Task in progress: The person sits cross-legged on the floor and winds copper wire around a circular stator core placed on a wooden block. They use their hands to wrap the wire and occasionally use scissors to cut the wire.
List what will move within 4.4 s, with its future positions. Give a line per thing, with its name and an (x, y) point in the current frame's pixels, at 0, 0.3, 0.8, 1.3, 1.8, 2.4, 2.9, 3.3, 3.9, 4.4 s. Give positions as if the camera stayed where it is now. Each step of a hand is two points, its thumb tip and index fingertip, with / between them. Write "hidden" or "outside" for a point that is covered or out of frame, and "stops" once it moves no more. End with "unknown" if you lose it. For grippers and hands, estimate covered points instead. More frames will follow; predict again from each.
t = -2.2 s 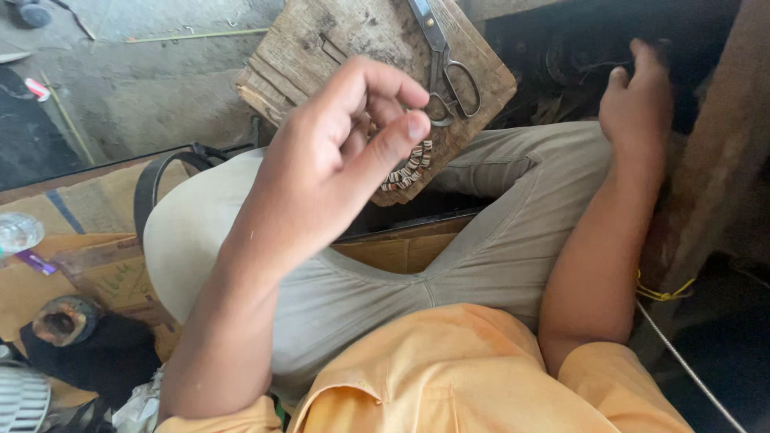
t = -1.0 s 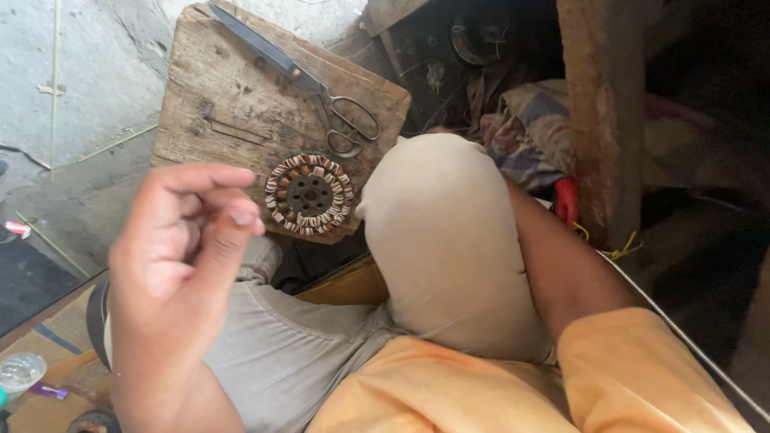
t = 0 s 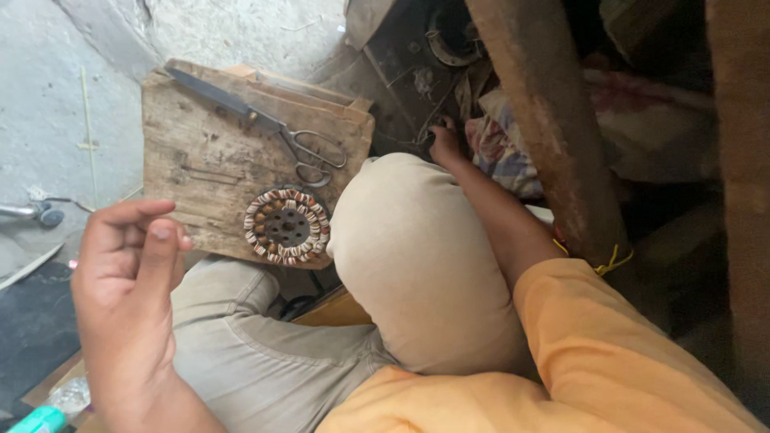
thin pale string: (431, 130) (430, 130) (368, 149) (174, 209) (232, 203) (189, 181) (240, 178) (233, 226) (249, 191) (245, 188)
left hand: (167, 226)/(160, 208) (169, 231)/(166, 211) (192, 234)/(191, 219) (188, 237)/(180, 194) (194, 220)/(204, 210) (87, 217)/(93, 203) (173, 220)/(179, 207) (221, 243)/(213, 226) (265, 221)/(244, 197) (245, 217)/(227, 200)
right hand: (435, 144)/(428, 126) (435, 132)/(434, 116) (422, 99)/(414, 92) (235, 187)/(217, 186) (281, 206)/(278, 194) (291, 146)/(281, 136) (302, 172)/(290, 153) (247, 226)/(241, 216) (263, 193)/(257, 181) (274, 192)/(263, 178)

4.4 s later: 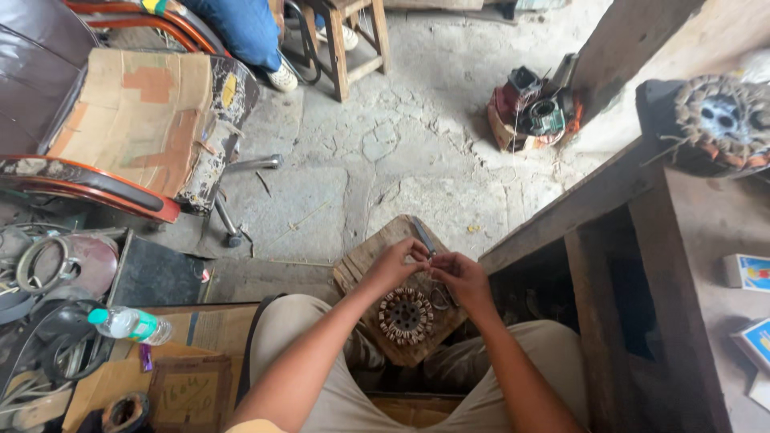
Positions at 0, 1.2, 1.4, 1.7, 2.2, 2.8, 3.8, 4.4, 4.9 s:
thin pale string: (431, 259) (415, 263) (412, 270) (425, 270) (423, 271) (434, 238) (468, 265) (466, 271) (448, 270)
left hand: (427, 267)/(423, 256) (383, 245)/(384, 244) (367, 238)/(370, 237) (363, 238)/(366, 241) unknown
right hand: (436, 272)/(435, 263) (454, 282)/(455, 275) (463, 287)/(464, 282) (482, 277)/(478, 274) (472, 272)/(470, 283) (509, 265)/(524, 248) (469, 262)/(457, 269) (441, 281)/(436, 281) (445, 278)/(445, 275)

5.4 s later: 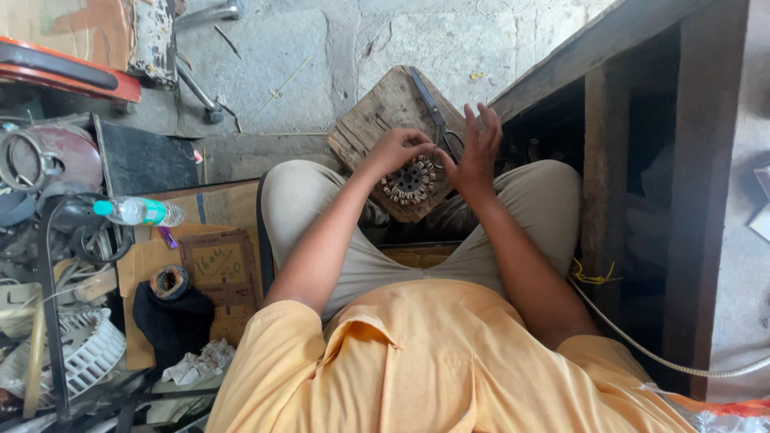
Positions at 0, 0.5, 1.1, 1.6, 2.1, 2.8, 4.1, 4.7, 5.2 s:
thin pale string: (448, 141) (465, 135) (469, 133) stops
left hand: (433, 150)/(430, 149) (433, 141)/(433, 142) (408, 107)/(430, 121) (424, 121)/(428, 116) (432, 132)/(432, 109) (433, 140)/(432, 112) (433, 138)/(427, 127) (431, 136)/(422, 120) (434, 140)/(426, 119)
right hand: (437, 152)/(459, 113) (439, 146)/(440, 143) (434, 150)/(442, 153) (432, 148)/(443, 152) (436, 140)/(446, 146) (440, 140)/(447, 144) (439, 140)/(445, 141) (434, 142)/(437, 130) (440, 138)/(431, 136)

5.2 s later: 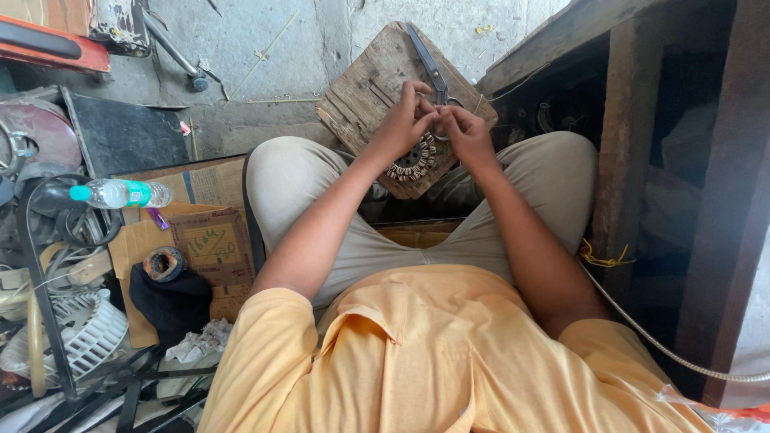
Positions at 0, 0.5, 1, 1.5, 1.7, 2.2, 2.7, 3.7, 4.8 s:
left hand: (436, 115)/(426, 92) (438, 131)/(435, 107) (437, 141)/(435, 135) (438, 136)/(433, 141) (438, 132)/(434, 140) (439, 128)/(432, 132) (418, 103)/(414, 109) (420, 113)/(424, 120) (422, 103)/(412, 104)
right hand: (442, 113)/(433, 110) (451, 113)/(448, 118) (443, 116)/(447, 117) (439, 117)/(444, 118) (441, 118)/(446, 118) (446, 113)/(447, 118) (432, 103)/(436, 95) (433, 102)/(428, 94) (427, 109)/(424, 105)

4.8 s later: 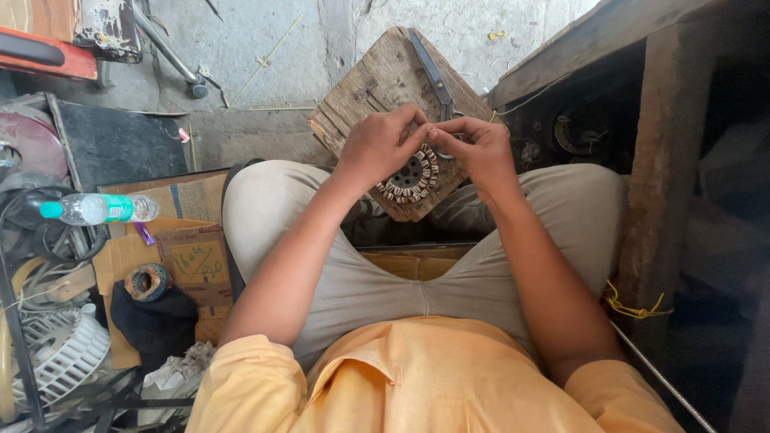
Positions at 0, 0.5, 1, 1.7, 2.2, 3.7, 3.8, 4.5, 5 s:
thin pale string: (496, 114) (498, 114) (506, 113) (513, 116) (496, 120) (505, 122) (502, 119) (503, 123) (498, 117)
left hand: (430, 129)/(419, 129) (426, 119)/(428, 124) (427, 125)/(434, 123) (421, 115)/(420, 115) (416, 112)/(416, 116) (429, 137)/(430, 132) (429, 136)/(430, 131) (431, 133)/(424, 124) (433, 133)/(420, 117)
right hand: (436, 134)/(433, 129) (441, 126)/(447, 127) (441, 126)/(449, 124) (440, 131)/(449, 125) (420, 153)/(424, 145) (442, 129)/(441, 122) (442, 131)/(440, 124) (438, 136)/(436, 128) (437, 139)/(437, 131)

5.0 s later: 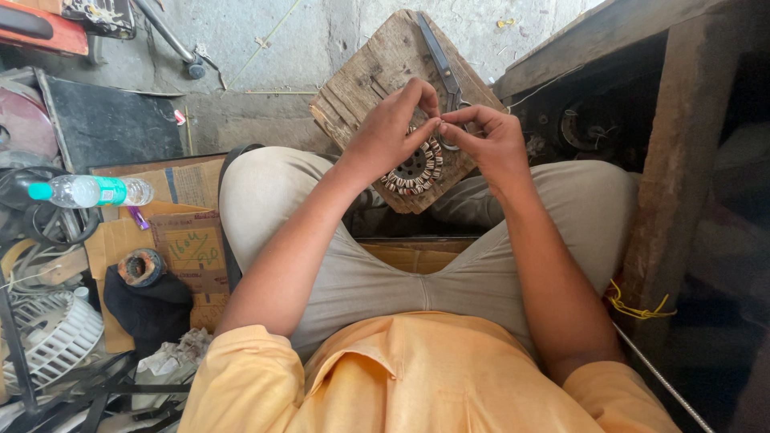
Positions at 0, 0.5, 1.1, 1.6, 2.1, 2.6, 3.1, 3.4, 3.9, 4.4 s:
thin pale string: (509, 108) (511, 112) (512, 113) (512, 111) (523, 113) (524, 115) (517, 118) (512, 122) (517, 109) (522, 108)
left hand: (440, 123)/(427, 106) (441, 121)/(428, 102) (443, 119)/(429, 103) (438, 115)/(431, 100) (435, 112)/(441, 91) (445, 121)/(445, 121) (428, 98)/(422, 104) (426, 99)/(421, 107) (445, 115)/(433, 129) (437, 119)/(434, 121)
right hand: (444, 130)/(444, 121) (447, 122)/(445, 116) (446, 121)/(446, 118) (452, 119)/(458, 116) (453, 118)/(461, 118) (450, 121)/(458, 124) (439, 131)/(446, 126) (424, 154)/(427, 148) (448, 120)/(456, 114) (449, 116)/(458, 111)

